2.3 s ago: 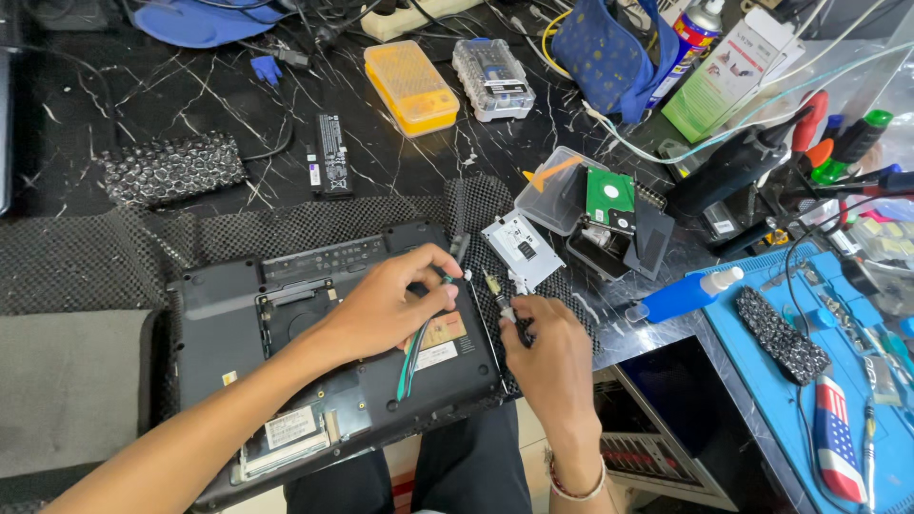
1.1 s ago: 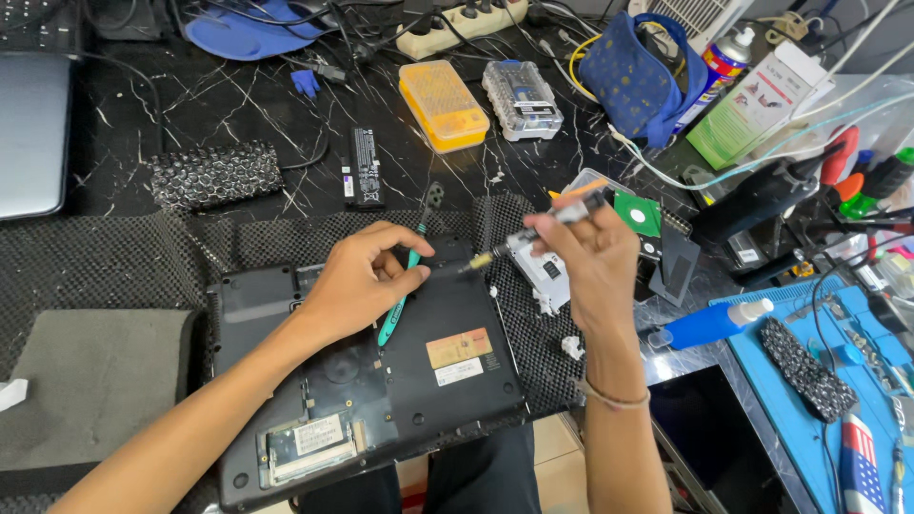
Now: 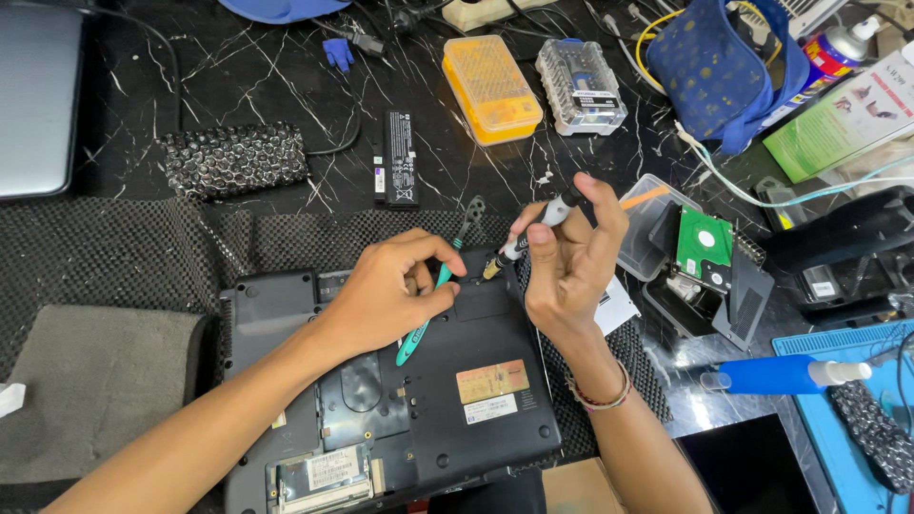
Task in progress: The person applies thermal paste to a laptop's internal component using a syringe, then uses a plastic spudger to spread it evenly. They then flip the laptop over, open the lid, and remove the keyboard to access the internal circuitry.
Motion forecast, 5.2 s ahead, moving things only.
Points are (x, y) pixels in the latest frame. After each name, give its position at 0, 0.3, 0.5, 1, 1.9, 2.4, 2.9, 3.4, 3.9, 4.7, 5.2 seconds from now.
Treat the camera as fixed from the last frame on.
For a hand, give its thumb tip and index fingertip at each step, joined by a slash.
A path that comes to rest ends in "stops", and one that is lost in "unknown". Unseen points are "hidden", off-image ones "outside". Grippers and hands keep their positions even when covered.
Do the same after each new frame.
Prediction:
black and grey precision screwdriver: (534, 230) (533, 233) (522, 238) (515, 241) (514, 238) (510, 241) (510, 241) (517, 238) (517, 240) (520, 239) (523, 233)
left hand: (447, 284)/(459, 270) (447, 285)/(459, 270) (448, 285)/(459, 270) (448, 284)/(460, 269) (451, 280)/(472, 250) (451, 279)/(471, 251) (450, 277)/(472, 258) (445, 275)/(460, 267) stops
right hand: (543, 223)/(582, 176) (539, 220)/(585, 168) (533, 236)/(562, 188) (501, 246)/(544, 196) (519, 242)/(539, 191) (527, 237)/(534, 194) (529, 242)/(528, 192) (511, 245)/(553, 186) (511, 242)/(553, 184) (531, 247)/(555, 180) (548, 235)/(564, 173)

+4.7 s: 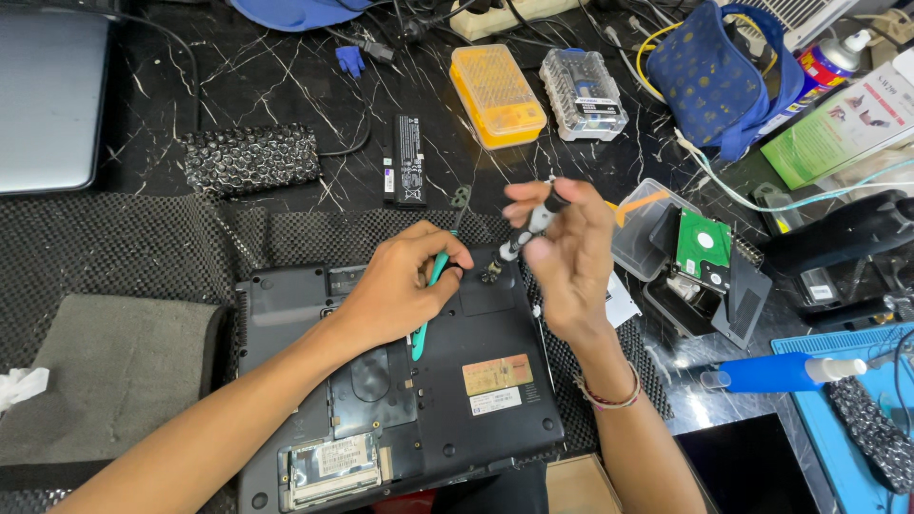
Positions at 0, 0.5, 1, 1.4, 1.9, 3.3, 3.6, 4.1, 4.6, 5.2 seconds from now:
green-handled toothbrush: (437, 270) (437, 270) (441, 274) (449, 276) (446, 286) (448, 276) (431, 269) (412, 274) (399, 253) (401, 246)
black and grey precision screwdriver: (527, 231) (530, 226) (533, 226) (540, 227) (545, 226) (580, 226) (532, 261) (507, 295) (505, 290) (505, 299)
small black plastic cover panel: (487, 297) (487, 297) (487, 297) (487, 297) (487, 297) (490, 299) (483, 283) (463, 282) (457, 262) (460, 259)
left hand: (452, 269)/(467, 261) (452, 268)/(467, 261) (463, 283)/(476, 271) (471, 297)/(475, 277) (474, 294)/(476, 274) (476, 291)/(474, 285) (462, 279)/(465, 272) (443, 286)/(443, 264) (429, 258)/(429, 239) (434, 260)/(427, 251)
right hand: (537, 239)/(560, 175) (553, 228)/(569, 169) (548, 229)/(572, 172) (555, 227)/(586, 167) (565, 229)/(603, 169) (597, 218)/(597, 191) (525, 235)/(503, 228) (471, 264)/(470, 266) (490, 237)/(480, 260) (493, 225)/(471, 268)

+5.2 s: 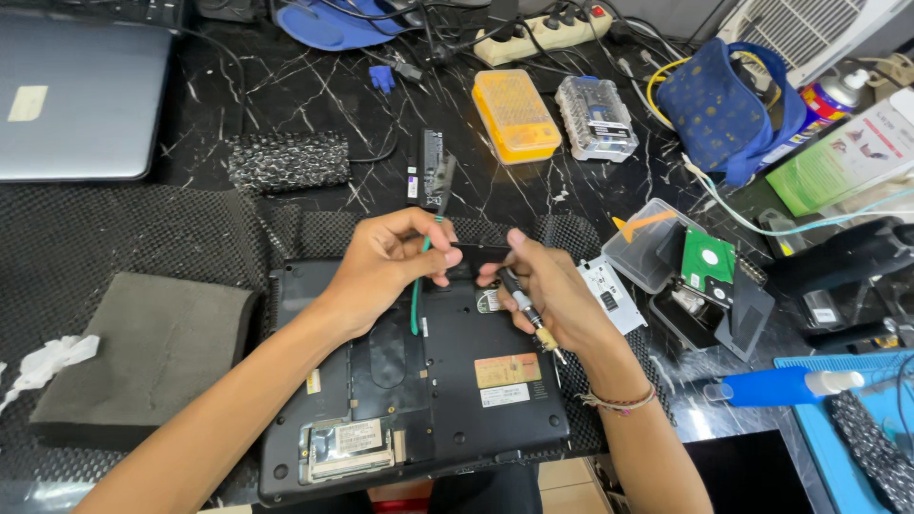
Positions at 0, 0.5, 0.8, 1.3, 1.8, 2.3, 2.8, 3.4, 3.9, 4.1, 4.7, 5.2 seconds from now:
green-handled toothbrush: (427, 243) (443, 247) (514, 260) (605, 299) (653, 304) (666, 275) (649, 259) (657, 259) (634, 287) (571, 286) (473, 285) (451, 267)
black and grey precision screwdriver: (520, 298) (534, 301) (590, 332) (674, 368) (694, 369) (704, 360) (707, 361) (712, 355) (661, 343) (628, 321) (563, 254) (560, 223)
small black plastic cover panel: (480, 258) (497, 255) (565, 281) (678, 304) (708, 306) (732, 289) (711, 274) stops
left hand: (456, 258)/(450, 248) (475, 261)/(470, 250) (545, 282)/(542, 266) (660, 301)/(654, 298) (702, 305)/(692, 314) (721, 283)/(705, 297) (701, 272)/(687, 278) (696, 272)/(704, 272) (631, 289)/(673, 265) (580, 287)/(589, 251) (466, 281)/(497, 261) (437, 272)/(468, 236)
right hand: (512, 229)/(489, 269) (527, 243)/(514, 274) (591, 278)/(580, 301) (687, 317)/(665, 334) (721, 333)/(692, 339) (734, 323)/(697, 318) (720, 333)/(705, 325) (728, 346)/(712, 317) (669, 332)/(659, 293) (633, 308)/(628, 267) (569, 239)/(608, 189) (556, 216)/(623, 168)

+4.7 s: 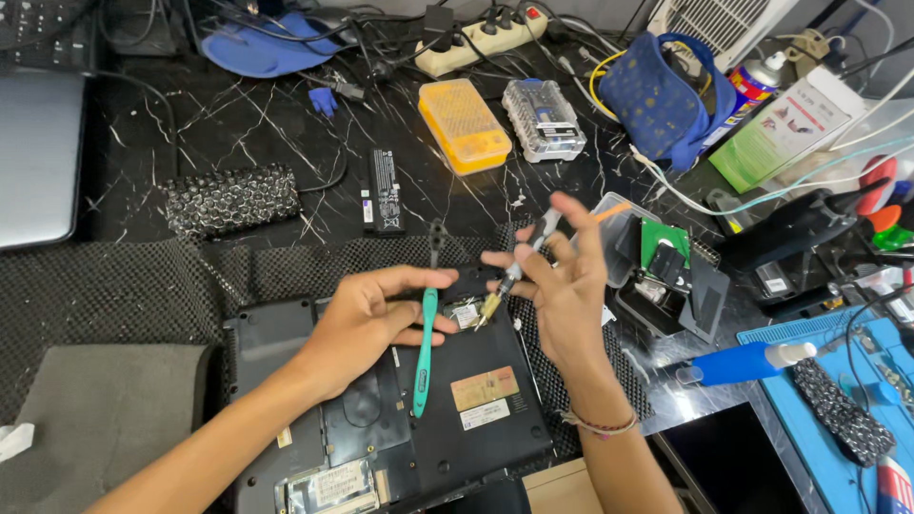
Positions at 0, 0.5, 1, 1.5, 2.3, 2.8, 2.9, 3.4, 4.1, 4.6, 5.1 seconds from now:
green-handled toothbrush: (430, 310) (407, 292) (393, 285) (394, 261) (395, 267) (366, 304) (365, 308) (376, 308) (480, 296) (535, 283) (559, 305)
black and grey precision screwdriver: (517, 266) (511, 237) (496, 249) (489, 254) (488, 264) (487, 271) (487, 270) (498, 270) (593, 322) (606, 321) (603, 327)
left hand: (422, 307)/(452, 281) (393, 300)/(421, 258) (387, 285)/(416, 251) (409, 310)/(414, 301) (421, 316)/(419, 305) (418, 315)/(426, 302) (426, 318)/(432, 305) (437, 313)/(438, 321) (511, 302)/(510, 304) (552, 298)/(550, 249) (573, 323)/(573, 305)
right hand: (521, 251)/(553, 196) (505, 229)/(564, 174) (491, 240)/(544, 186) (485, 245)/(532, 192) (471, 267)/(518, 216) (473, 270)/(518, 220) (476, 267)/(521, 216) (507, 249)/(540, 219) (609, 335)/(665, 345) (620, 334)/(630, 336) (613, 331)/(617, 332)

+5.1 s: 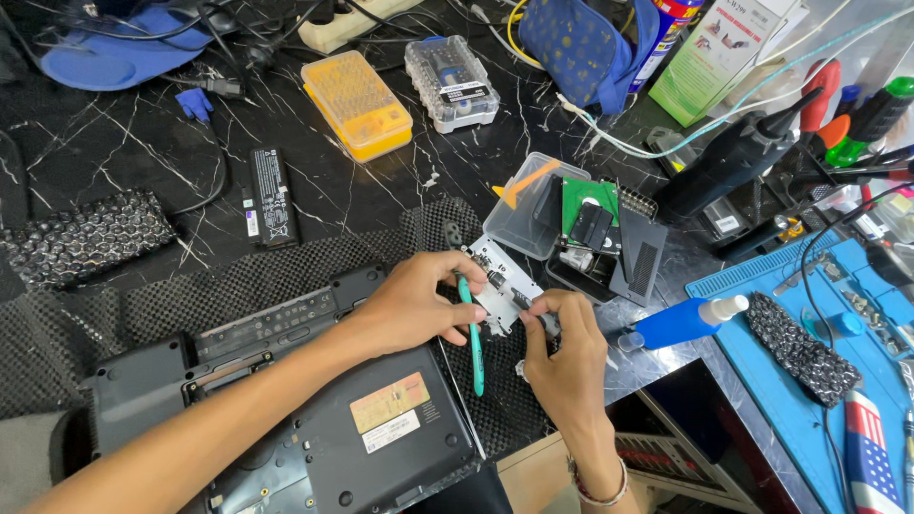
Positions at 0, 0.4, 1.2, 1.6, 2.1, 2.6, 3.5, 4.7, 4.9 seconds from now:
green-handled toothbrush: (466, 297) (475, 298) (468, 314) (468, 314) (468, 314) (468, 314) (468, 314) (480, 300) (439, 307)
black and grey precision screwdriver: (528, 308) (527, 308) (521, 310) (511, 282) stops
left hand: (483, 315)/(482, 294) (492, 315)/(485, 294) (485, 302)/(478, 300) (455, 312)/(440, 361) (261, 377)/(272, 374) (201, 380)/(229, 358) (173, 378)/(200, 358) (417, 304)/(429, 292) (316, 293)/(344, 293)
right hand: (532, 314)/(534, 316) (529, 314)/(529, 317) (524, 315)/(527, 322) (493, 340)/(494, 348) (356, 412)/(368, 421) (329, 422)/(331, 425) (282, 402)/(281, 326) (504, 344)/(500, 311) (467, 343)/(455, 313)

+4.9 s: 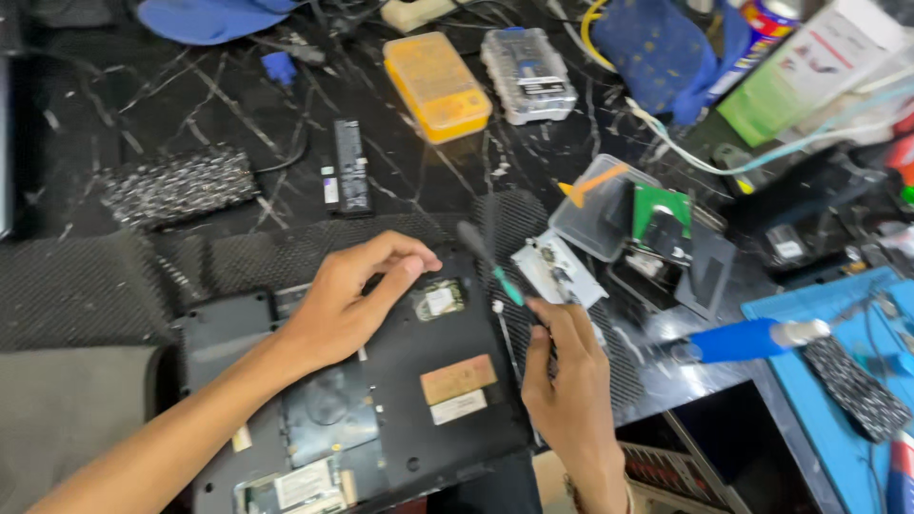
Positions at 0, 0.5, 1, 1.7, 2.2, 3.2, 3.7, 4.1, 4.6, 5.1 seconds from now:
green-handled toothbrush: (511, 291) (454, 297) (452, 283) (442, 302) (445, 286) (446, 292) (452, 280) (454, 276) (455, 289) (444, 316)
left hand: (416, 262)/(436, 265) (356, 238)/(394, 255) (353, 226)/(392, 250) (345, 212)/(393, 248) (346, 212)/(392, 247) (344, 209)/(397, 250) (346, 208)/(399, 250) (347, 209)/(400, 249) (352, 216)/(399, 246) (339, 341)/(348, 295)
right hand: (538, 330)/(527, 299) (475, 292)/(465, 289) (475, 282)/(466, 283) (466, 295)/(469, 303) (464, 289)/(468, 291) (468, 294)/(479, 311) (468, 283)/(482, 300) (469, 276)/(484, 292) (476, 280)/(487, 306) (464, 305)/(475, 342)

